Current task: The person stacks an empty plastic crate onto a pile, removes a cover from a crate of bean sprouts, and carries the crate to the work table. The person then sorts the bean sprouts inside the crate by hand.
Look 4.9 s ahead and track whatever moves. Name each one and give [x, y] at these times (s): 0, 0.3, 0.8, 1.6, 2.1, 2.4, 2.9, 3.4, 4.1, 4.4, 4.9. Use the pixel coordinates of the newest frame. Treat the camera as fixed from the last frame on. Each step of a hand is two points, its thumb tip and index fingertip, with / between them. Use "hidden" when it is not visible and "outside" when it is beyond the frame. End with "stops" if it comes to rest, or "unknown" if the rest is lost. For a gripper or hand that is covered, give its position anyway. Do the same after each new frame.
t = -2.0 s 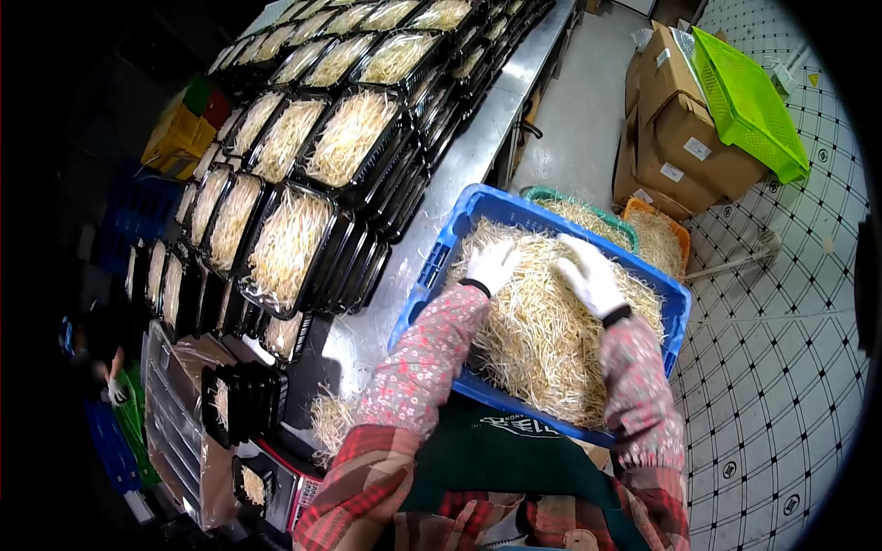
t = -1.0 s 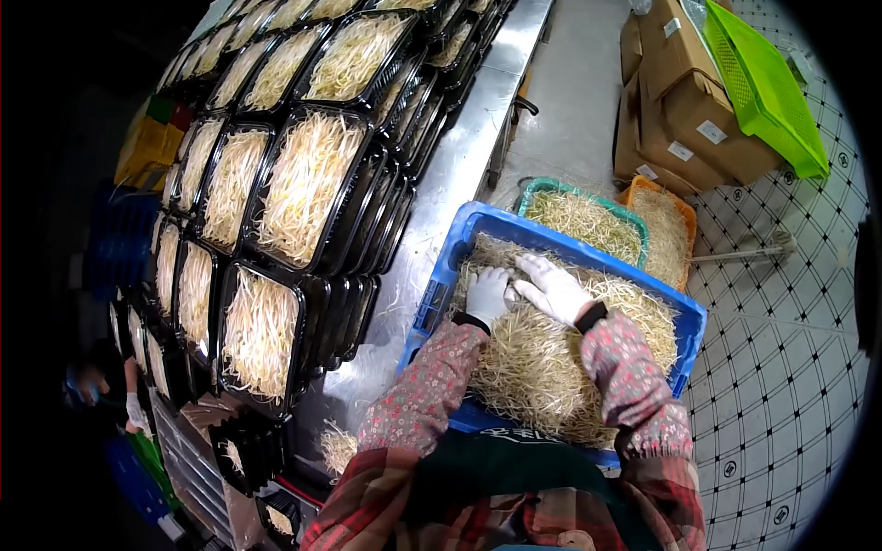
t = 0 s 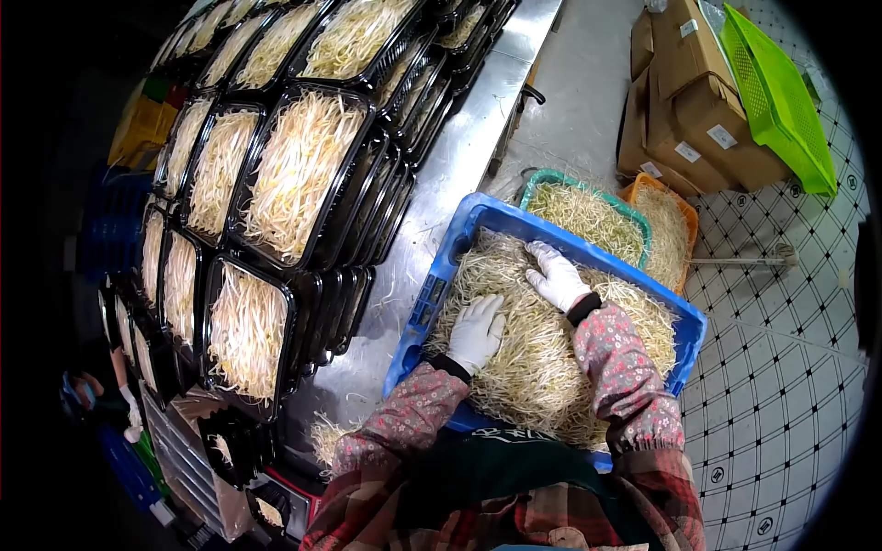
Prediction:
handful of bean sprouts: hidden hidden hidden hidden hidden hidden [471, 273] [480, 280] [737, 249] [736, 387] hidden
left hand: [501, 318]/[498, 296] [498, 301]/[497, 279] [511, 310]/[505, 295] [526, 316]/[511, 302] [502, 306]/[516, 291] [504, 298]/[521, 284] [541, 313]/[540, 300] [537, 319]/[532, 309] [534, 308]/[513, 283] [532, 307]/[513, 281] [506, 305]/[484, 303]
right hand: [528, 273]/[529, 247] [502, 272]/[509, 258] [520, 315]/[522, 300] [470, 291]/[478, 262] [469, 316]/[468, 291] [463, 316]/[467, 291] [465, 298]/[463, 286] [474, 286]/[480, 276] [759, 259]/[759, 249] [733, 383]/[741, 388] [680, 318]/[681, 303]

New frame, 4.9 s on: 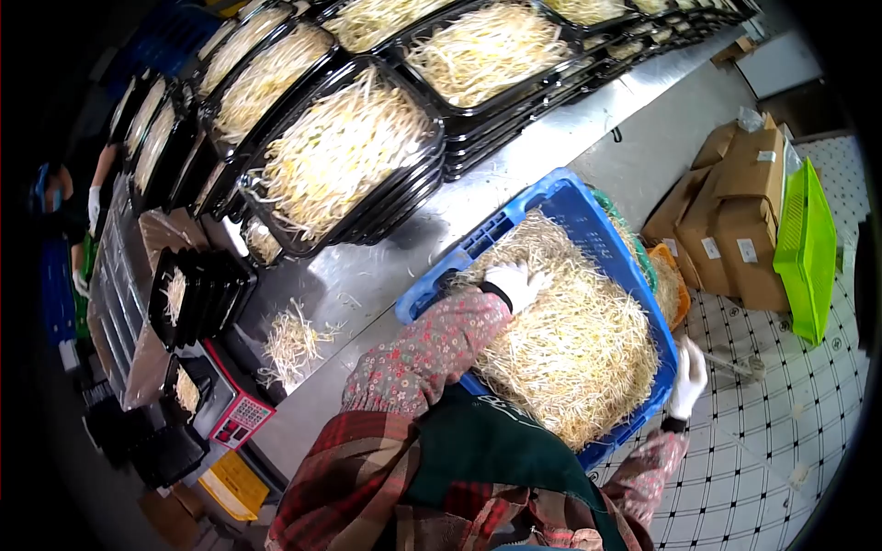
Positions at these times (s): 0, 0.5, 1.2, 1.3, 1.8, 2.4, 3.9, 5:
handful of bean sprouts: hidden hidden hidden hidden [539, 231] [543, 219] [617, 254] [735, 273]
left hand: [542, 276]/[518, 268] [541, 308]/[528, 287] [540, 298]/[532, 287] [542, 298]/[521, 273] [543, 294]/[525, 266] [547, 290]/[541, 263] [597, 280]/[584, 219] [591, 249]/[588, 238]
right hand: [680, 354]/[684, 343] [465, 286]/[474, 267] [491, 264]/[494, 261] [515, 241]/[518, 241] [527, 263]/[537, 252] [520, 237]/[520, 227] [645, 235]/[621, 227] [733, 268]/[733, 256]

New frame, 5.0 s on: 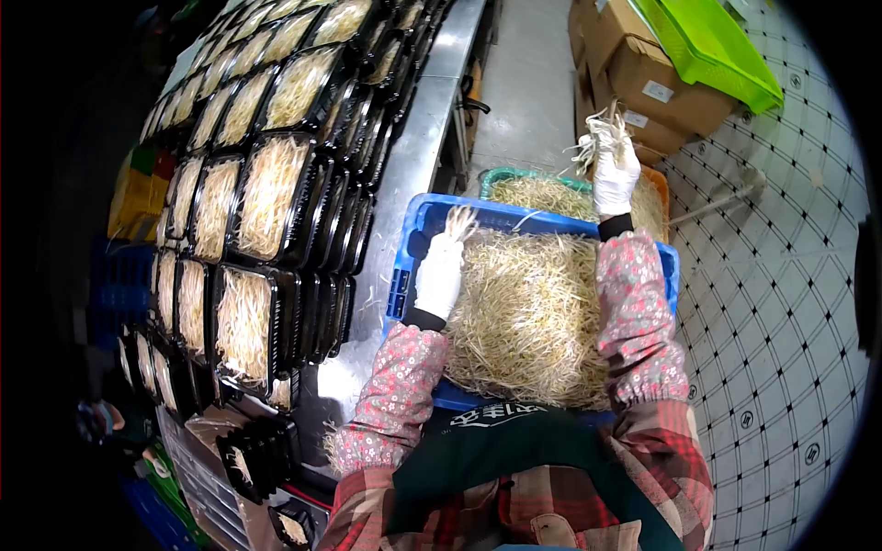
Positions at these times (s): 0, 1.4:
left hand: [462, 244]/[459, 236] [506, 308]/[504, 265]
right hand: [595, 137]/[587, 128] [602, 347]/[613, 309]

